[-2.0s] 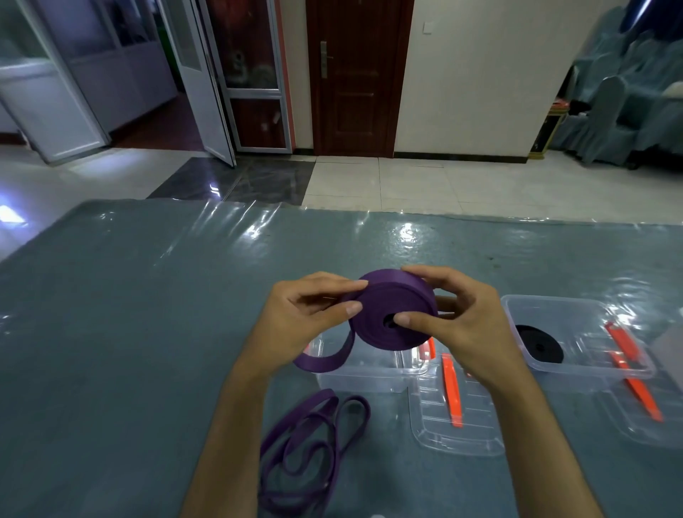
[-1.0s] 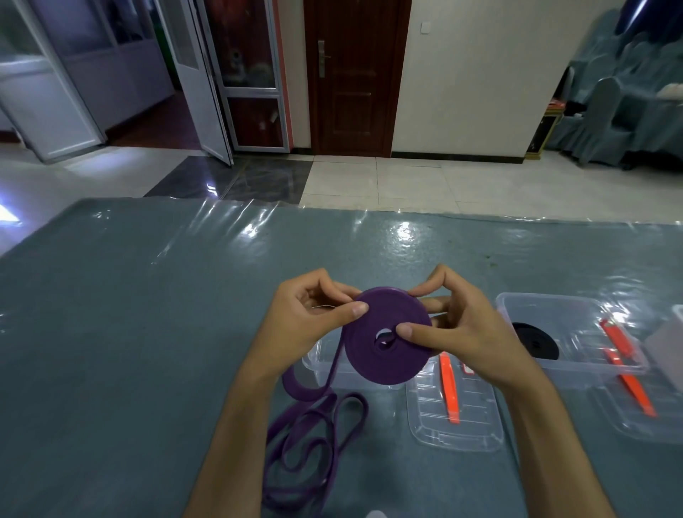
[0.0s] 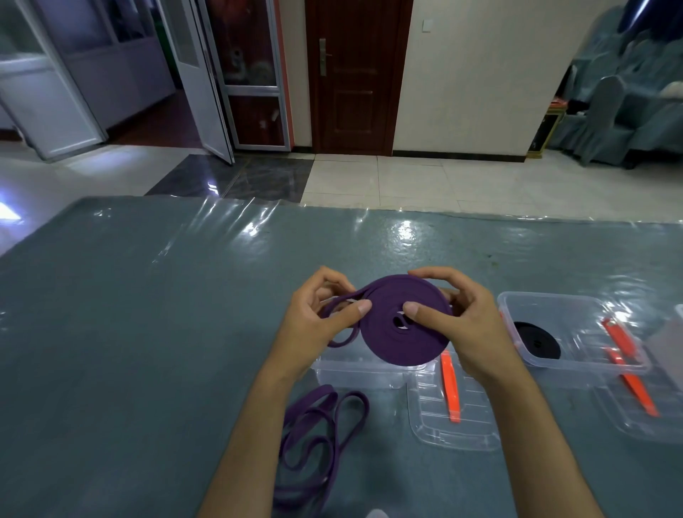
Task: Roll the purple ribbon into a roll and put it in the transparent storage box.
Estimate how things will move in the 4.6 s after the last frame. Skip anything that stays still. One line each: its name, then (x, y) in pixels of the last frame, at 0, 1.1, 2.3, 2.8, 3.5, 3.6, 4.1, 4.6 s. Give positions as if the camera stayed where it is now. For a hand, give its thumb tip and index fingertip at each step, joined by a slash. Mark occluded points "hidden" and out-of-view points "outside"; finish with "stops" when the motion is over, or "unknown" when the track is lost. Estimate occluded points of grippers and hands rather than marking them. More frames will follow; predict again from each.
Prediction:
purple ribbon: (403, 319) (391, 286) (364, 341) (364, 328) (369, 351) stops
purple ribbon: (315, 446) (315, 446) (315, 446) (315, 446) (293, 444) (291, 444) (299, 444) (345, 419)
left hand: (368, 299)/(351, 292) (367, 297)/(358, 300) (351, 340)/(345, 336) (345, 320)/(343, 322) (341, 427)/(328, 427) (350, 438)/(328, 425) (348, 441)/(340, 441) (351, 439)/(340, 436)
right hand: (407, 305)/(413, 271) (401, 280)/(420, 270) (371, 351)/(371, 354) (373, 331)/(369, 322) (395, 407)/(389, 403) (404, 414)/(398, 410) (425, 434)/(419, 430) (387, 393)/(388, 405)

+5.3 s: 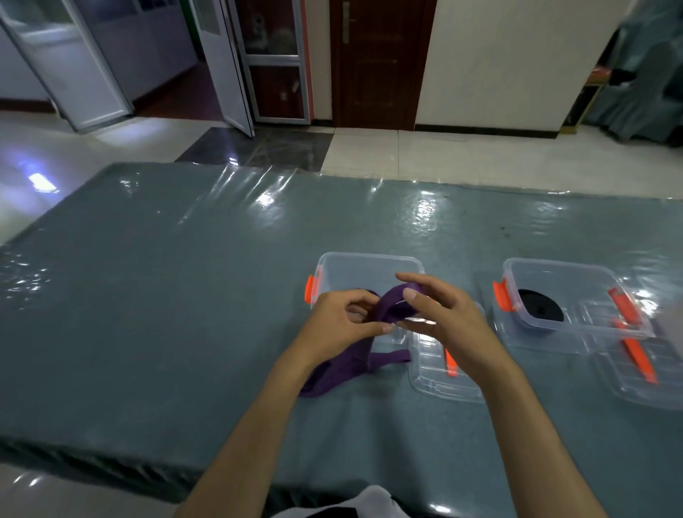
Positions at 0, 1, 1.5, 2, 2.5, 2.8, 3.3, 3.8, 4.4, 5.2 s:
purple ribbon: (379, 320) (385, 291) (386, 272) (385, 270) (376, 252) (384, 254) (387, 236) (391, 216) (392, 207) (399, 201)
left hand: (393, 328)/(389, 306) (400, 292)/(397, 273) (394, 268)/(381, 251) (400, 268)/(394, 244) (386, 256)/(382, 232) (396, 260)/(394, 228) (393, 235)/(374, 222) (384, 211)/(381, 200) (382, 208)/(379, 184) (398, 207)/(380, 179)
right hand: (405, 290)/(397, 276) (399, 273)/(402, 272) (403, 257)/(408, 262) (401, 269)/(395, 272) (392, 245)/(389, 240) (404, 242)/(399, 234) (405, 238)/(407, 231) (402, 226)/(404, 207) (391, 215)/(405, 200) (412, 184)/(422, 171)

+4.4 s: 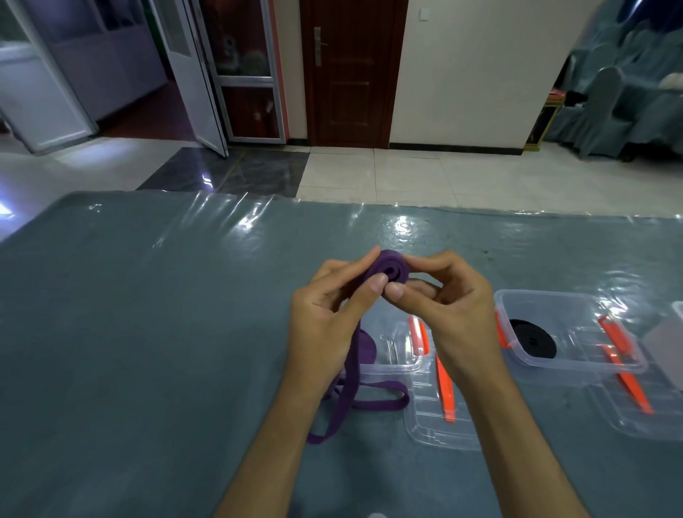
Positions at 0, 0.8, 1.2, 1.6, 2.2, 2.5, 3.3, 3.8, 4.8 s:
purple ribbon: (388, 270) (398, 269) (376, 272) (385, 266) (390, 263) (386, 275) (384, 282) (401, 269) (394, 287)
left hand: (378, 275)/(373, 246) (398, 279)/(375, 244) (380, 269)/(371, 244) (378, 268)/(365, 229) (377, 263)/(360, 241) (374, 271)/(359, 251) (383, 270)/(371, 250) (383, 269)/(376, 246) (378, 279)/(372, 254)
right hand: (389, 286)/(404, 265) (417, 260)/(424, 239) (395, 264)/(410, 260) (407, 271)/(411, 266) (383, 281)/(411, 286) (401, 268)/(413, 254) (396, 275)/(419, 277) (409, 265)/(425, 239) (414, 281)/(435, 277)

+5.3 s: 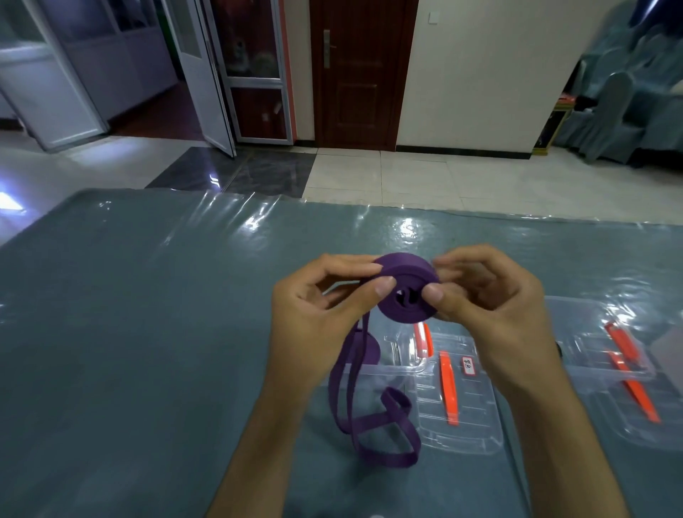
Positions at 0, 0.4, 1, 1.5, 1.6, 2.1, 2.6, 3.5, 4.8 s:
left hand: (384, 282)/(377, 262) (376, 278)/(368, 254) (377, 277)/(377, 250) (384, 281)/(369, 258) (385, 287)/(376, 266) (366, 279)/(370, 254) (381, 280)/(373, 252) (374, 268)/(373, 247) (393, 278)/(380, 248)
right hand: (427, 287)/(440, 265) (417, 284)/(429, 261) (421, 273)/(439, 279) (414, 281)/(435, 270) (424, 279)/(432, 252) (407, 285)/(417, 255) (418, 288)/(441, 277) (422, 276)/(437, 250) (422, 291)/(450, 273)

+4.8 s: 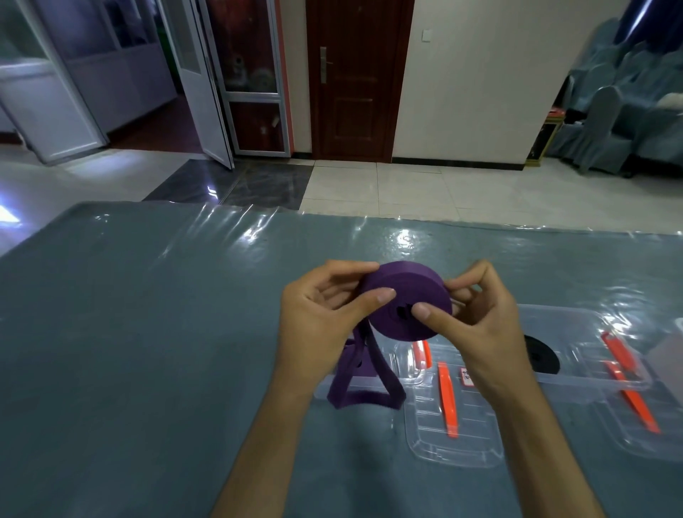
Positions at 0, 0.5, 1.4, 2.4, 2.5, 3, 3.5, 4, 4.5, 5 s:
purple ribbon: (406, 302) (416, 307) (413, 319) (404, 340) (405, 351) (403, 346) (394, 358) (422, 335) (431, 322) (413, 332)
left hand: (390, 291)/(377, 263) (389, 295)/(379, 272) (391, 311)/(388, 284) (387, 327)/(374, 305) (394, 328)/(382, 311) (380, 337)/(374, 298) (376, 340)/(370, 298) (343, 346)/(348, 333) (342, 369)/(338, 342) (307, 330)/(308, 328)
right hand: (419, 304)/(446, 286) (426, 301)/(441, 264) (418, 321)/(440, 274) (410, 319)/(426, 310) (399, 329)/(420, 309) (410, 322)/(427, 315) (400, 323)/(379, 304) (417, 326)/(424, 285) (431, 310)/(441, 272) (405, 327)/(414, 288)

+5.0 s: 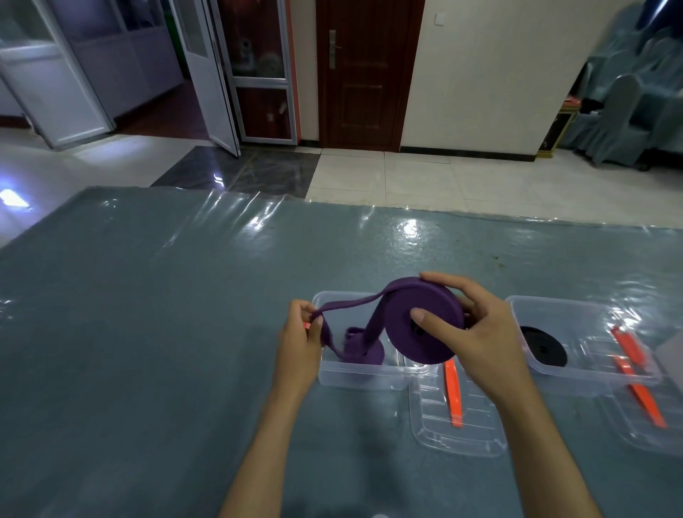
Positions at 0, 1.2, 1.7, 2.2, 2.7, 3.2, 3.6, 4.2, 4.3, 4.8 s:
purple ribbon: (423, 320) (419, 333) (414, 341) (408, 343) (425, 322) (420, 317) (414, 306) (396, 300) (390, 303) (371, 338)
left hand: (315, 317)/(316, 315) (382, 321)/(382, 298) (381, 334)/(383, 302) (372, 332)/(362, 323) (378, 311)/(373, 311) (383, 310)/(374, 300) (376, 299)/(362, 300) (369, 299)/(356, 295) (365, 298)/(353, 293) (356, 329)/(353, 321)
right hand: (416, 315)/(426, 276) (414, 328)/(427, 292) (414, 334)/(425, 299) (403, 332)/(420, 304) (431, 306)/(449, 286) (429, 298)/(447, 288) (424, 290)/(442, 284) (407, 294)/(423, 289) (400, 300)/(413, 288) (375, 340)/(379, 330)

